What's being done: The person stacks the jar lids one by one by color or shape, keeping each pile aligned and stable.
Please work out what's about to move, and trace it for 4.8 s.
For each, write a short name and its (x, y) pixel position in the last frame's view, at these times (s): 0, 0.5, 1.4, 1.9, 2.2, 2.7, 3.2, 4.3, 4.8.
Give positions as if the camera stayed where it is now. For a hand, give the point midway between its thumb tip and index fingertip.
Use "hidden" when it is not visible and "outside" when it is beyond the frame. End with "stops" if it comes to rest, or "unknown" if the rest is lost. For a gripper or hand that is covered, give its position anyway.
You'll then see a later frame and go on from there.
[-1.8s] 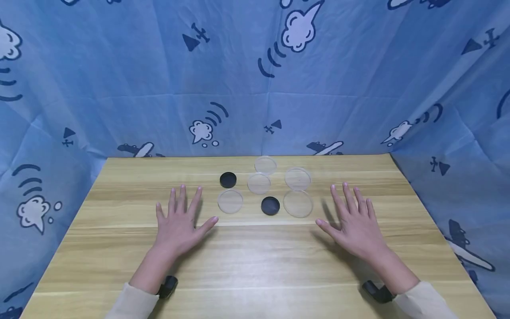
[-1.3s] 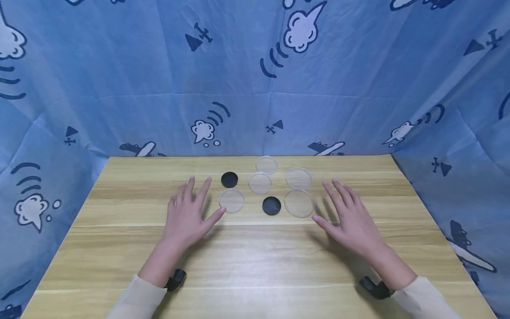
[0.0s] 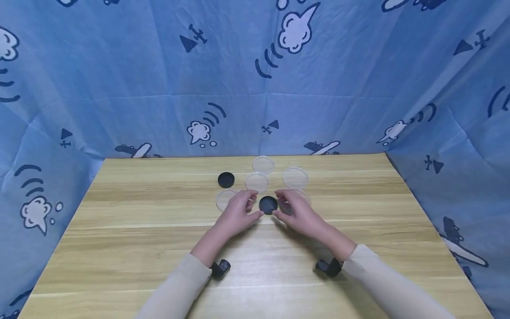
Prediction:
black jar lid: (268, 205) (268, 205) (268, 205) (268, 205) (266, 209) (254, 216) (239, 226) (230, 231) (230, 232)
left hand: (269, 202) (271, 203) (275, 204) (274, 206) (272, 209) (260, 217) (245, 226) (235, 231) (235, 232)
right hand: (283, 202) (279, 204) (278, 205) (277, 206) (275, 210) (263, 218) (247, 227) (239, 232) (239, 232)

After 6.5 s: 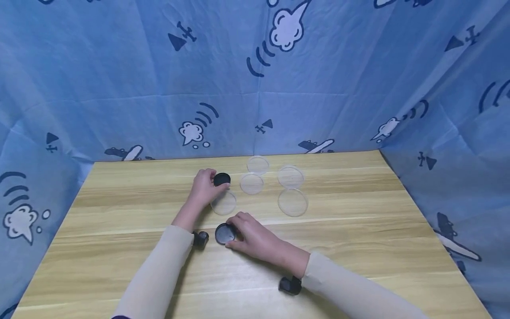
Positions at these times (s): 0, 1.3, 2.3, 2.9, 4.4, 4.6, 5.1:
black jar lid: (222, 180) (219, 179) (217, 220) (222, 232) stops
left hand: (231, 178) (229, 177) (226, 219) (230, 232) stops

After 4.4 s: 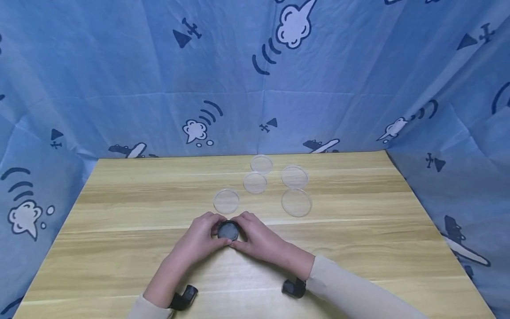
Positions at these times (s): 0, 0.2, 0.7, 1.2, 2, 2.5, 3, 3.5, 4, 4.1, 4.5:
right hand: (238, 233) (238, 233) (238, 233) (239, 233) (239, 234) (239, 234) (239, 231) (249, 210) (242, 199) (240, 199) (237, 200)

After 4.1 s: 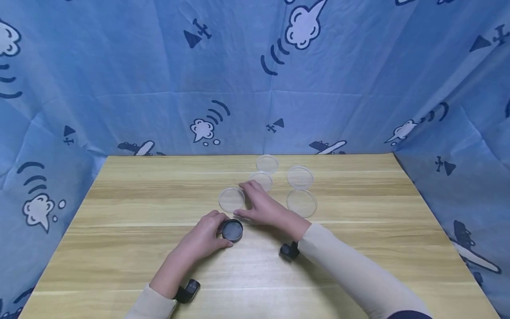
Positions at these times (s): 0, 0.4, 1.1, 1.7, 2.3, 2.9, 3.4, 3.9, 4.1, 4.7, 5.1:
clear plastic jar lid: (231, 199) (231, 199) (231, 201) (233, 201) (246, 204) (261, 220) (267, 228) stops
right hand: (245, 198) (243, 199) (241, 200) (243, 199) (256, 202) (272, 218) (276, 228) stops

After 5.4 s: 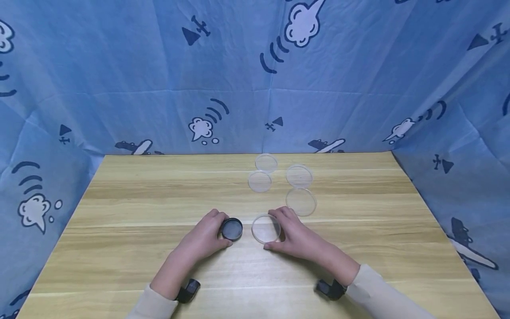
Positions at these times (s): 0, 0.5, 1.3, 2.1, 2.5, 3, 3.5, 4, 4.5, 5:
clear plastic jar lid: (260, 181) (260, 181) (260, 181) (260, 182) (259, 181) (259, 181) (260, 184) (261, 187) (265, 193) (267, 200)
right hand: (275, 229) (276, 211) (276, 184) (269, 181) (269, 180) (269, 181) (269, 182) (271, 185) (274, 191) (277, 199)

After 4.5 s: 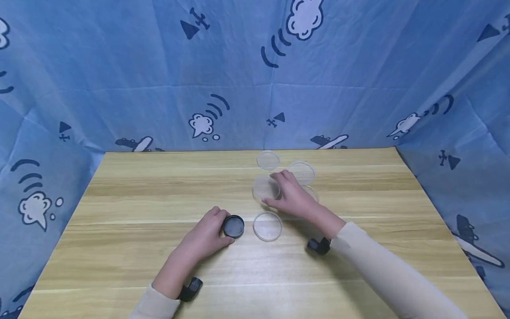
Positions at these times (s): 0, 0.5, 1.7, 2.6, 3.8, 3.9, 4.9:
clear plastic jar lid: (266, 191) (268, 197) (268, 217) (269, 223) stops
right hand: (276, 188) (278, 196) (278, 216) (277, 225) stops

